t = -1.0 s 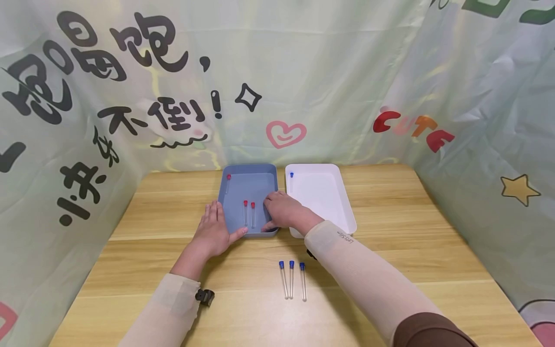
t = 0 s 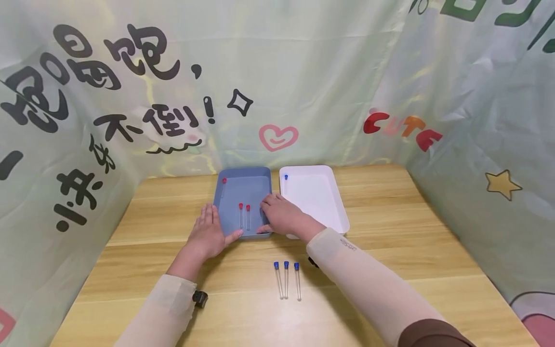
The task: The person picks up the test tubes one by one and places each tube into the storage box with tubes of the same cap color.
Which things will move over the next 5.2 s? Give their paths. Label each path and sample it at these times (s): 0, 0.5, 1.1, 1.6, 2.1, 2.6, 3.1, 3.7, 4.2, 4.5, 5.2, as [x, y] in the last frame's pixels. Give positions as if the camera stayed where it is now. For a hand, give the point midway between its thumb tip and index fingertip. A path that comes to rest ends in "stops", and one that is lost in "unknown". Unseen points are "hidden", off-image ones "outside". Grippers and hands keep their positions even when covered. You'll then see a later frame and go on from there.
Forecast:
left hand: [231, 219] [233, 218] [254, 224] [272, 251] [282, 272] [286, 280] [286, 283] [285, 283] [284, 283] [284, 282] [287, 272]
right hand: [264, 219] [271, 217] [295, 212] [319, 209] [332, 209] unknown

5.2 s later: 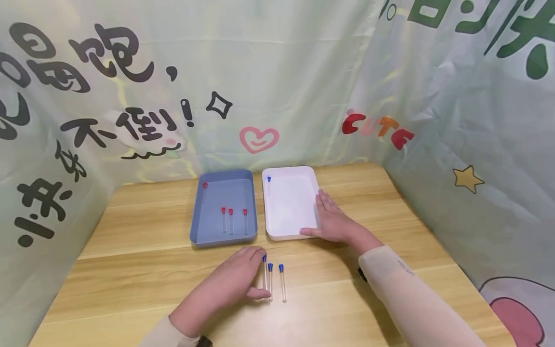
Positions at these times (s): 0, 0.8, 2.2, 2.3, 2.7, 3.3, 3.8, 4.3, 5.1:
blue-capped test tube: [265, 274] [272, 254] [276, 222] [276, 221] [279, 216] [281, 217] stops
left hand: [272, 273] [280, 253] [282, 222] [283, 221] [286, 217] stops

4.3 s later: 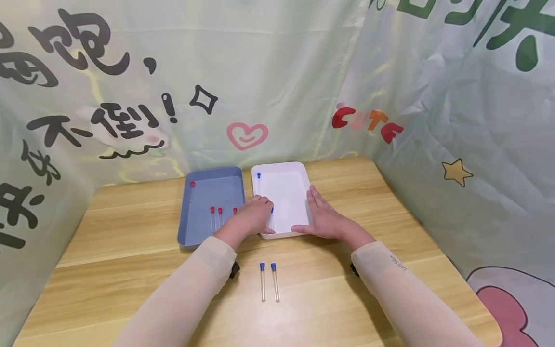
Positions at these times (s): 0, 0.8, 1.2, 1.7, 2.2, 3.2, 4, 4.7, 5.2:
left hand: [278, 220] [279, 218] [280, 217] [281, 216] [281, 212] [270, 249] [270, 275] [270, 283] [269, 287]

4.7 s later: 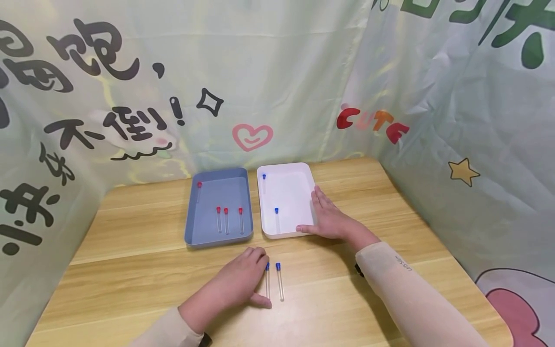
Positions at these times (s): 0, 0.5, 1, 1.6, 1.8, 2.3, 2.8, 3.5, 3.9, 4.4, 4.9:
blue-capped test tube: [268, 280] [268, 281] [268, 281] [268, 279] [268, 276] [269, 267] [271, 262] [273, 246] [275, 236] [276, 227] [279, 218]
left hand: [275, 282] [274, 286] [274, 286] [275, 283] [275, 278] [275, 268] [278, 262] [281, 248] [282, 237] [283, 227] [287, 220]

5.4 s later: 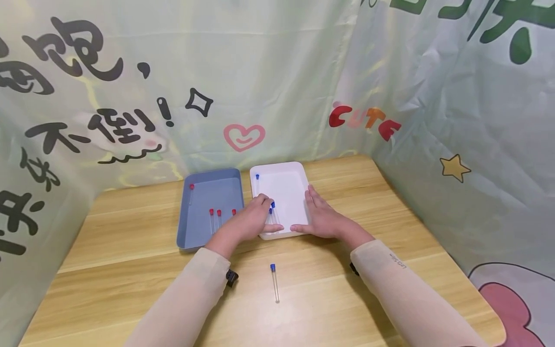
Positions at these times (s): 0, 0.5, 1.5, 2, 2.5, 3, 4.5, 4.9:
left hand: [283, 215] [286, 217] [286, 218] [287, 218] [287, 217] [287, 217] [284, 220] [283, 232]

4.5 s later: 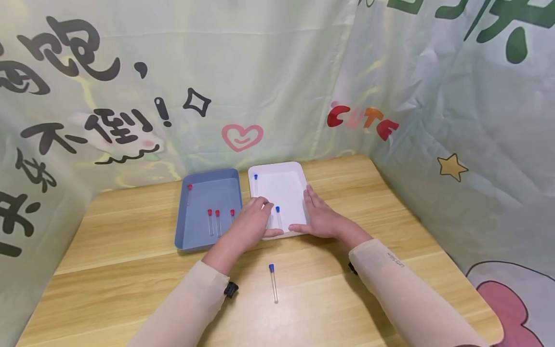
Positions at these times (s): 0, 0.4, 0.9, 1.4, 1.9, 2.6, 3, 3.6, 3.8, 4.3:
left hand: [282, 220] [282, 232] [279, 248] [280, 259] [282, 273] [282, 290] [279, 290] [280, 289] [280, 289] [281, 283]

